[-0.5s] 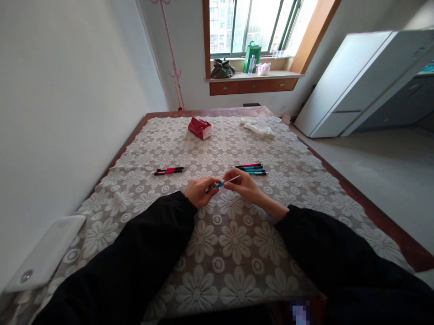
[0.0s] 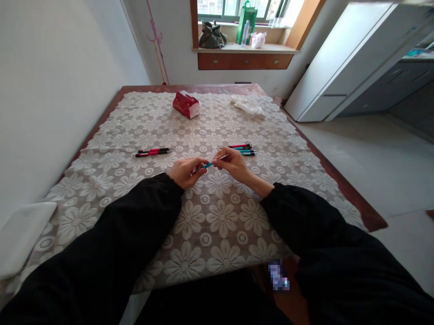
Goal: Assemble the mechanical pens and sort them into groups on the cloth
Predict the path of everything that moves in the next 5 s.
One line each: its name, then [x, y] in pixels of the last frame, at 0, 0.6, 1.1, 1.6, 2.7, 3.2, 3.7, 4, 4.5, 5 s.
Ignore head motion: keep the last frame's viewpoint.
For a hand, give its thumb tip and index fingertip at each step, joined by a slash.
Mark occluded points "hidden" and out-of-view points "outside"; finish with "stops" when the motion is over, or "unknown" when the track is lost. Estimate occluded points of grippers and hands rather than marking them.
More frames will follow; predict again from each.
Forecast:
teal pen barrel: [206, 166] [204, 168] [193, 155] [189, 152] [193, 160] stops
thin white pen refill: [220, 159] [217, 162] [201, 147] [196, 142] hidden hidden [205, 157] stops
left hand: [205, 171]/[208, 165] [205, 171]/[207, 164] [194, 161]/[196, 155] [188, 156]/[191, 152] [199, 159]/[200, 159] stops
right hand: [211, 162]/[220, 162] [208, 168]/[216, 165] [204, 180]/[195, 167] [208, 172]/[203, 167] [209, 168]/[206, 169] [218, 152]/[219, 149] [213, 158]/[213, 155] [209, 163]/[206, 153] [206, 172]/[202, 168] [215, 168]/[202, 167]

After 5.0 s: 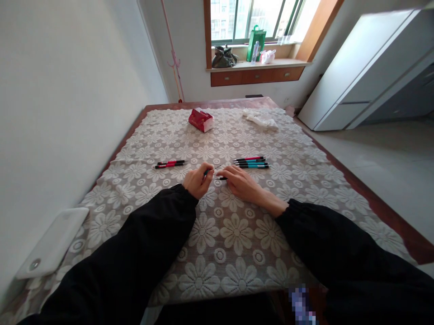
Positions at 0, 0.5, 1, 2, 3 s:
teal pen barrel: [205, 173] [208, 174] [208, 175] [214, 176] [217, 178]
black pen grip section: [223, 178] [234, 162] [233, 164] [222, 176] [224, 180]
left hand: [212, 172]/[212, 173] [212, 173]/[213, 174] [213, 174]/[213, 175] [219, 180]/[218, 175] [220, 179]/[216, 178]
right hand: [229, 181]/[217, 180] [234, 165]/[237, 160] [233, 167]/[237, 161] [222, 176]/[226, 178] [222, 180]/[225, 181]

